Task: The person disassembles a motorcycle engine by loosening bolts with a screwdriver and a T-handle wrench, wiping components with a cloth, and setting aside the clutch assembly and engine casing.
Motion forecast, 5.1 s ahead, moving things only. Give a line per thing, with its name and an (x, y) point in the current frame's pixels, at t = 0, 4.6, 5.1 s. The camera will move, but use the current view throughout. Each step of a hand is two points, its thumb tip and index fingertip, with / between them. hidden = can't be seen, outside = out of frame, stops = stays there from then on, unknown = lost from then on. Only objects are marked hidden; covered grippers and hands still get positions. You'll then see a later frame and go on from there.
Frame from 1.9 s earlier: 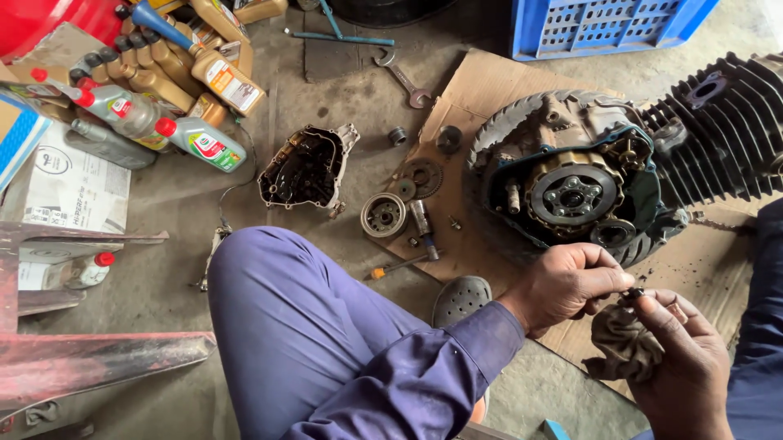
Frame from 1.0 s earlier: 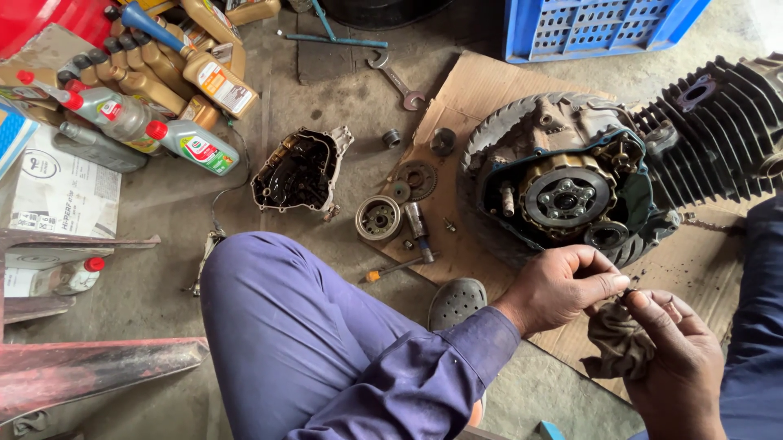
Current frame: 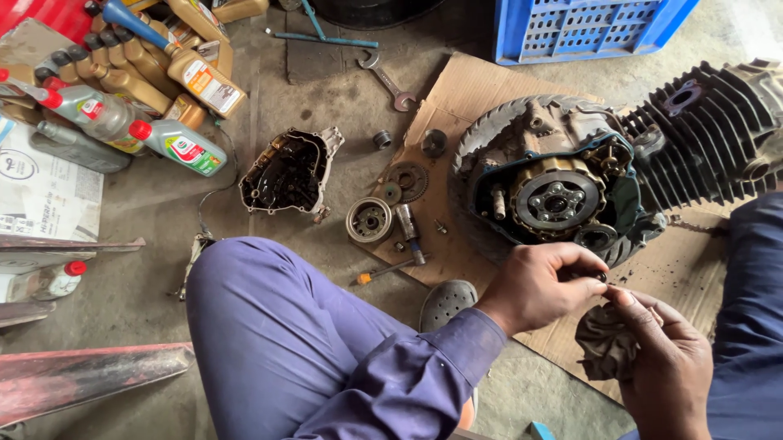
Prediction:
small black engine part: (587, 276) (264, 152) (261, 155)
left hand: (600, 286)/(601, 271) (269, 151)/(268, 161) (269, 157)/(266, 163)

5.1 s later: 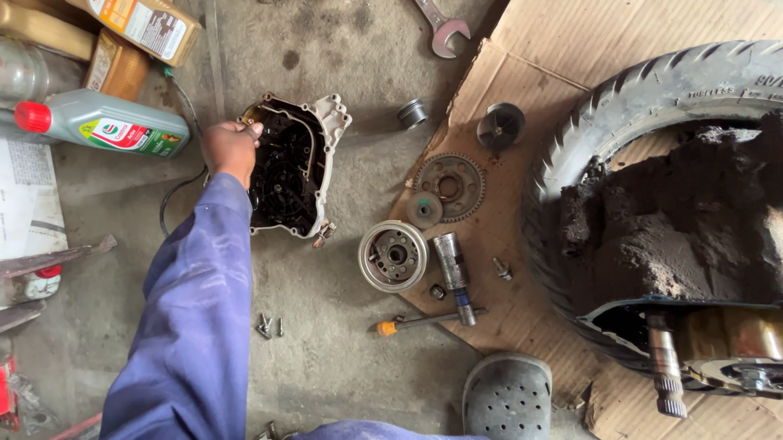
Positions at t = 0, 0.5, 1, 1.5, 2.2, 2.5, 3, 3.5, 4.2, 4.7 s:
left hand: (261, 125)/(256, 135) (252, 110)/(257, 128) (257, 53)/(265, 93) outside outside outside outside outside/(564, 416) outside outside

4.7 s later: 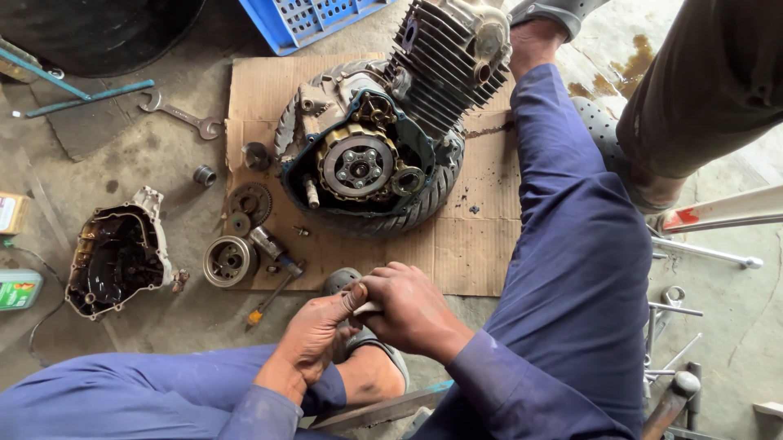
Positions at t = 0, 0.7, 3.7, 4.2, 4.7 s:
dirty beige cloth: (362, 310) (386, 303) hidden hidden (351, 258)
wooden-handled hammer: (667, 408) (667, 408) (682, 429) (653, 416) (653, 416)
left hand: (354, 288)/(371, 302) (376, 314)/(326, 245) unknown
right hand: (363, 320)/(355, 298) (362, 314)/(356, 311) outside outside outside

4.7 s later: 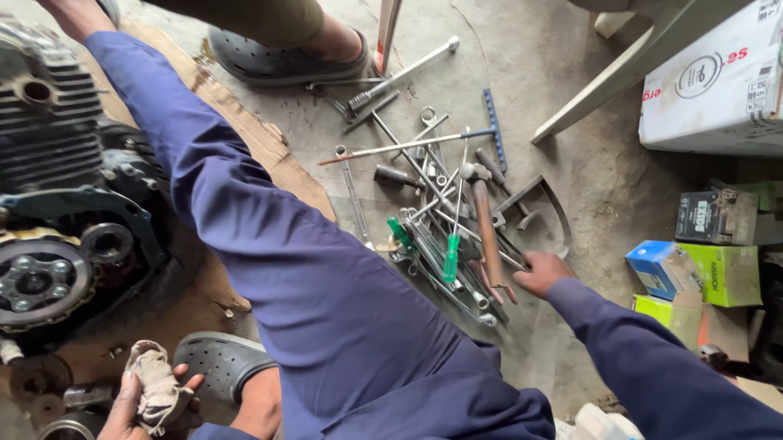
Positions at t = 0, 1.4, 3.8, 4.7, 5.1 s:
dirty beige cloth: (157, 384) (218, 417) outside stops
steel T-handle wrench: (489, 246) (472, 195) outside (118, 325) (126, 321)
left hand: (121, 405)/(150, 379) (211, 369)/(221, 391) (130, 272)/(186, 291) (97, 302)/(151, 297) (117, 291)/(166, 288)
right hand: (518, 276)/(525, 269) (507, 235)/(476, 217) outside (214, 326)/(215, 297) (211, 318)/(209, 312)

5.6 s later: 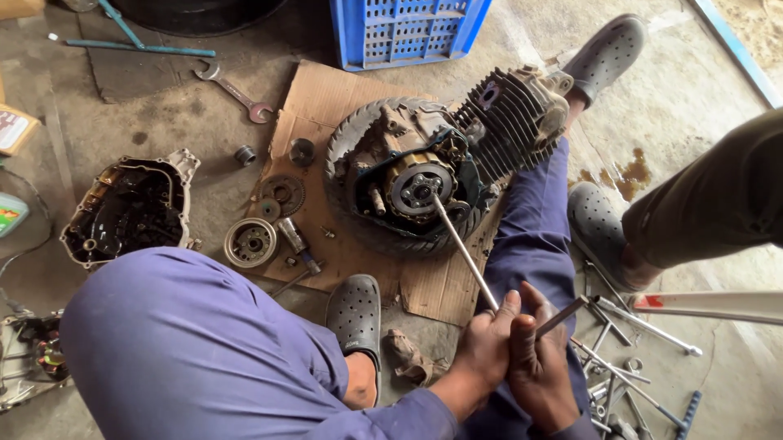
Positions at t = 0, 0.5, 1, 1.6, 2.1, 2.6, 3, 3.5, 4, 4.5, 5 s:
steel T-handle wrench: (476, 271) (439, 258) (482, 274) (479, 271) (463, 277) (464, 276) (460, 280) (449, 277) (440, 272) (465, 272) (457, 274)
left hand: (509, 288)/(496, 326) (507, 303)/(515, 343) (496, 260)/(501, 302) (490, 266)/(497, 288) (476, 278)/(485, 298) (473, 270)/(479, 292) (469, 267)/(476, 296) (477, 285)/(478, 327) (465, 268)/(475, 298) (473, 265)/(477, 292) (461, 255)/(470, 283)
right hand: (542, 318)/(533, 295) (452, 293)/(431, 265) (541, 364)/(517, 376) (482, 391)/(505, 374) (498, 340)/(504, 340) (509, 324)/(479, 332) (496, 321)/(480, 320) (731, 347)/(650, 311) (336, 326)/(337, 318) (577, 356)/(517, 332) (497, 358)/(467, 407)

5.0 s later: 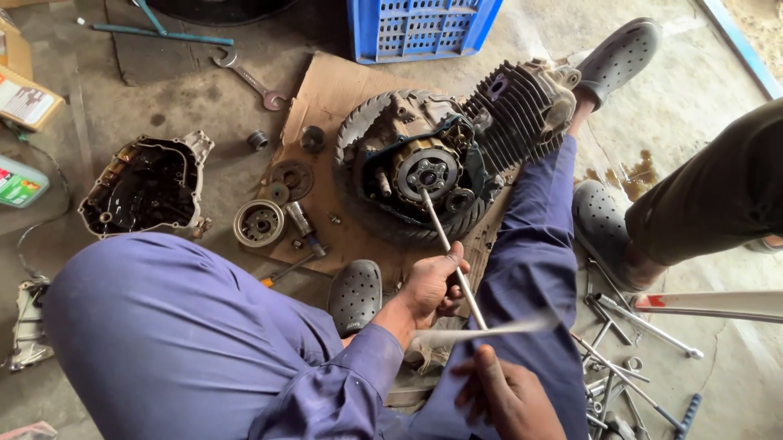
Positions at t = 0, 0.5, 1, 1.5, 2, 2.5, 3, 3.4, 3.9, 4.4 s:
steel T-handle wrench: (455, 262) (454, 261) (447, 258) (446, 255) (452, 250) (471, 267) (447, 236) (457, 248) (456, 247) (460, 255)
left hand: (460, 244)/(467, 272) (460, 249)/(463, 272) (456, 243)/(462, 268) (453, 240)/(459, 267) (470, 247)/(464, 282) (486, 299)/(478, 321) (473, 265)/(471, 288) (473, 249)/(475, 276) (464, 245)/(470, 270) (464, 243)/(470, 265)
right hand: (489, 344)/(457, 392) (466, 328)/(473, 321) (464, 322)/(456, 321) (467, 318)/(454, 307) (469, 305)/(459, 290) (601, 285)/(576, 265) (409, 327)/(436, 273) (468, 330)/(483, 299) (488, 357)/(482, 334) (476, 354)/(505, 322)

